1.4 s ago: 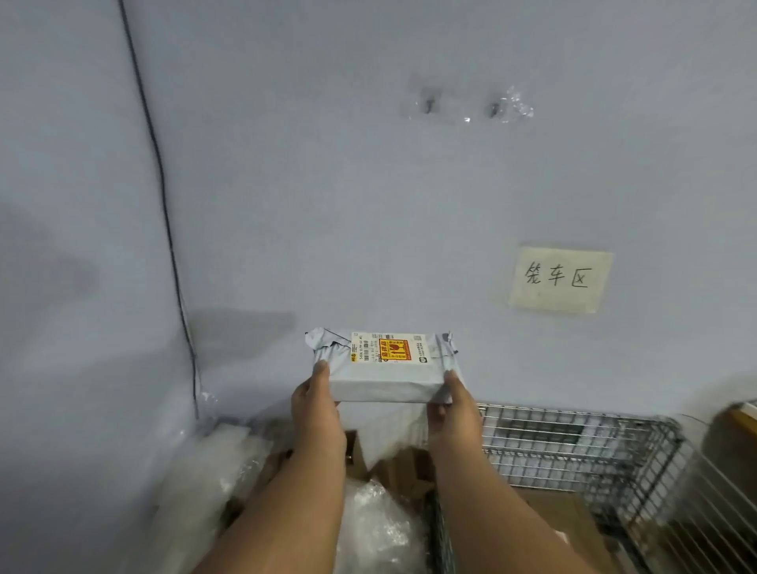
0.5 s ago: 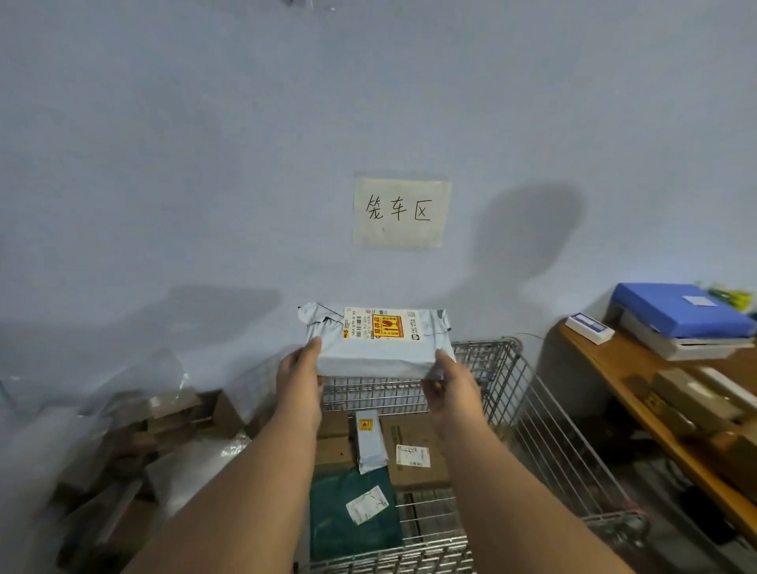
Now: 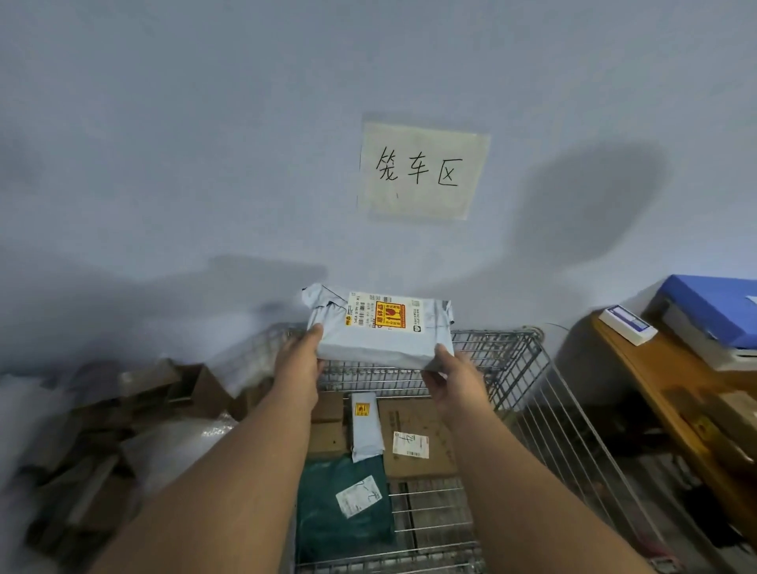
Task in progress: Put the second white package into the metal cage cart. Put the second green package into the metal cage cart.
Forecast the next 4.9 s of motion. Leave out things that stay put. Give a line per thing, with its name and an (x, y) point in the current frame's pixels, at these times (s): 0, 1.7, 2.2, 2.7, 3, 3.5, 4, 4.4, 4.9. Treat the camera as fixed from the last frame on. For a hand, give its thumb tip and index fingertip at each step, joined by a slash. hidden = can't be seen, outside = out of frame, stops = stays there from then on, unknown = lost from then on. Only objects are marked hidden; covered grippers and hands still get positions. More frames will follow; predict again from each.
white package with yellow sticker on top: (380, 325) (338, 401) (337, 393) (337, 393) (337, 393) (337, 393) (337, 393) hidden hidden
left hand: (319, 327)/(321, 331) (322, 415)/(301, 409) (325, 354)/(322, 360) (321, 261)/(314, 266) (334, 252)/(335, 255) (321, 271)/(307, 272) (21, 470)/outside unknown

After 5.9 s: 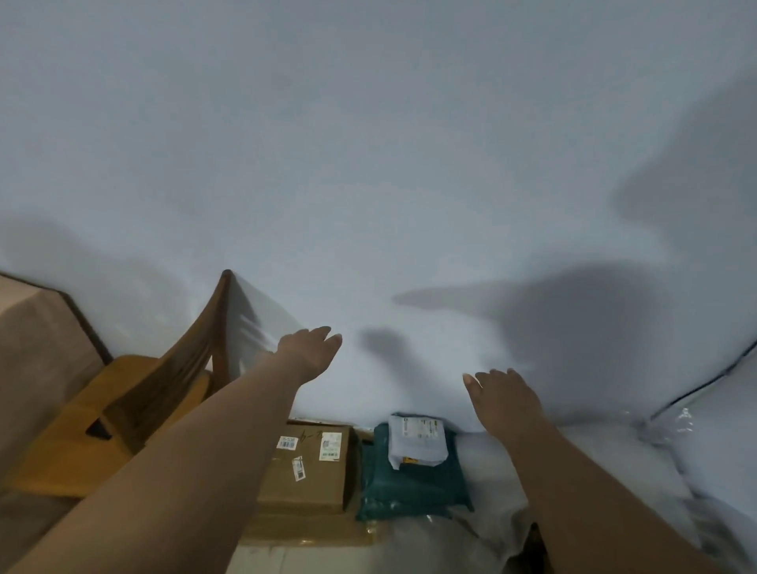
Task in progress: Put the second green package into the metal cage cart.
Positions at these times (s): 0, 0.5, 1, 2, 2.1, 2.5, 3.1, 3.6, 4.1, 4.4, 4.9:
white package with shipping label: (418, 440) (418, 440) (418, 440) (452, 390) (468, 374) (558, 284) (669, 330) outside hidden hidden hidden
left hand: (334, 335)/(327, 329) (369, 366)/(359, 366) (387, 440)/(378, 450) (431, 385)/(424, 386) (442, 370)/(443, 369) (528, 267)/(521, 279) (630, 300)/(618, 314) outside unknown
right hand: (471, 376)/(476, 381) (478, 393)/(481, 396) (441, 445)/(450, 447) (480, 398)/(475, 396) (498, 381)/(490, 381) (602, 294)/(592, 306) (756, 361)/(723, 375) unknown

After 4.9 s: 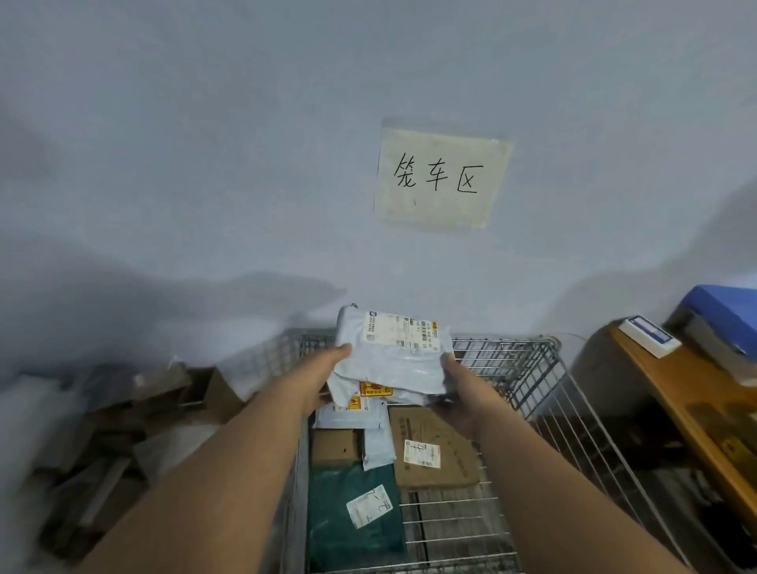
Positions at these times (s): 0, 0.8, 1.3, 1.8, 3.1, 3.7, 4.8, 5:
white package with shipping label: (393, 353) (378, 378) (357, 413) (341, 403) hidden hidden (390, 434) (390, 434)
left hand: (352, 349)/(354, 362) (353, 379)/(358, 384) (336, 408)/(335, 412) (322, 416)/(314, 409) (379, 108)/(363, 110) (426, 139)/(401, 134) (293, 276)/(255, 249) (132, 370)/(88, 336)
right hand: (439, 358)/(430, 373) (410, 370)/(408, 372) (389, 409)/(384, 408) (364, 408)/(364, 403) (480, 160)/(470, 169) (525, 160)/(526, 176) (424, 276)/(418, 265) (318, 341)/(304, 314)

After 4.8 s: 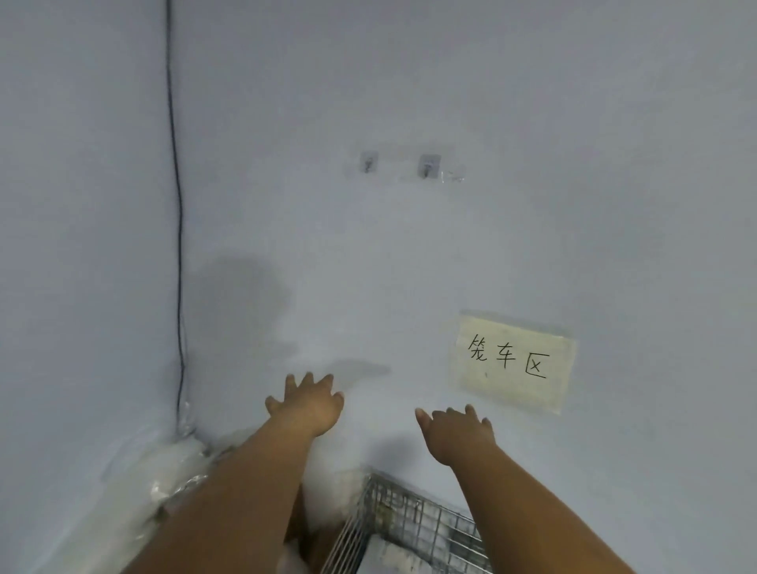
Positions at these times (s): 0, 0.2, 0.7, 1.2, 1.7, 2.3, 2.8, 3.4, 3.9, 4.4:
left hand: (339, 388)/(329, 369) (247, 407)/(240, 388) outside outside outside outside outside outside outside outside
right hand: (429, 417)/(437, 412) (341, 437)/(344, 420) (61, 518)/(59, 488) outside outside outside outside outside outside outside

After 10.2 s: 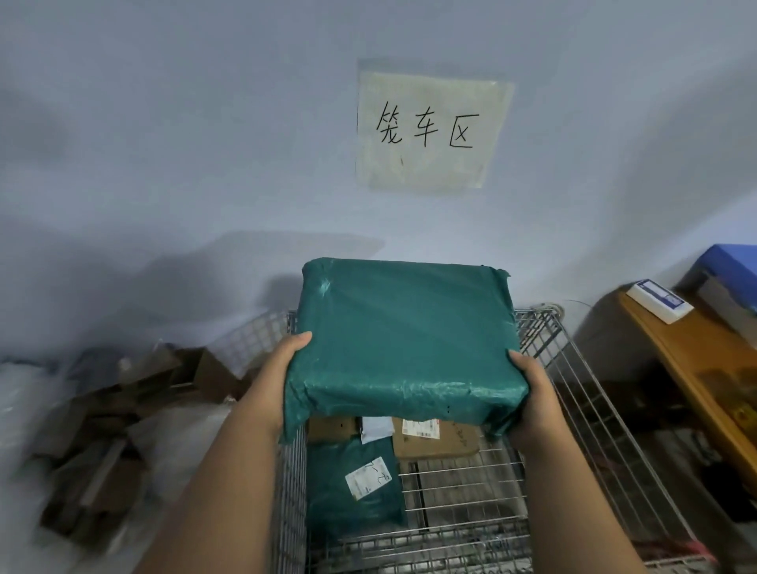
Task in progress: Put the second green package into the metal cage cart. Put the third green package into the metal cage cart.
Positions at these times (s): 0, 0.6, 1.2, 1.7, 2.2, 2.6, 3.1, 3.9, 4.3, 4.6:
green plastic-wrapped package: (406, 341) (401, 387) (377, 443) (364, 461) (360, 470) (360, 472) (366, 461) (366, 461) hidden hidden
left hand: (313, 334)/(331, 338) (339, 399)/(349, 398) (327, 448)/(319, 463) (328, 481)/(313, 474) (345, 508)/(315, 483) (347, 504)/(316, 478) (354, 445)/(328, 431) (357, 255)/(336, 244) unknown
right hand: (503, 352)/(481, 353) (468, 408)/(456, 407) (421, 466)/(415, 458) (405, 486)/(399, 468) (391, 481)/(394, 479) (395, 489)/(401, 474) (393, 439)/(401, 429) (433, 253)/(431, 252) (489, 153)/(483, 174) (517, 162)/(509, 179)

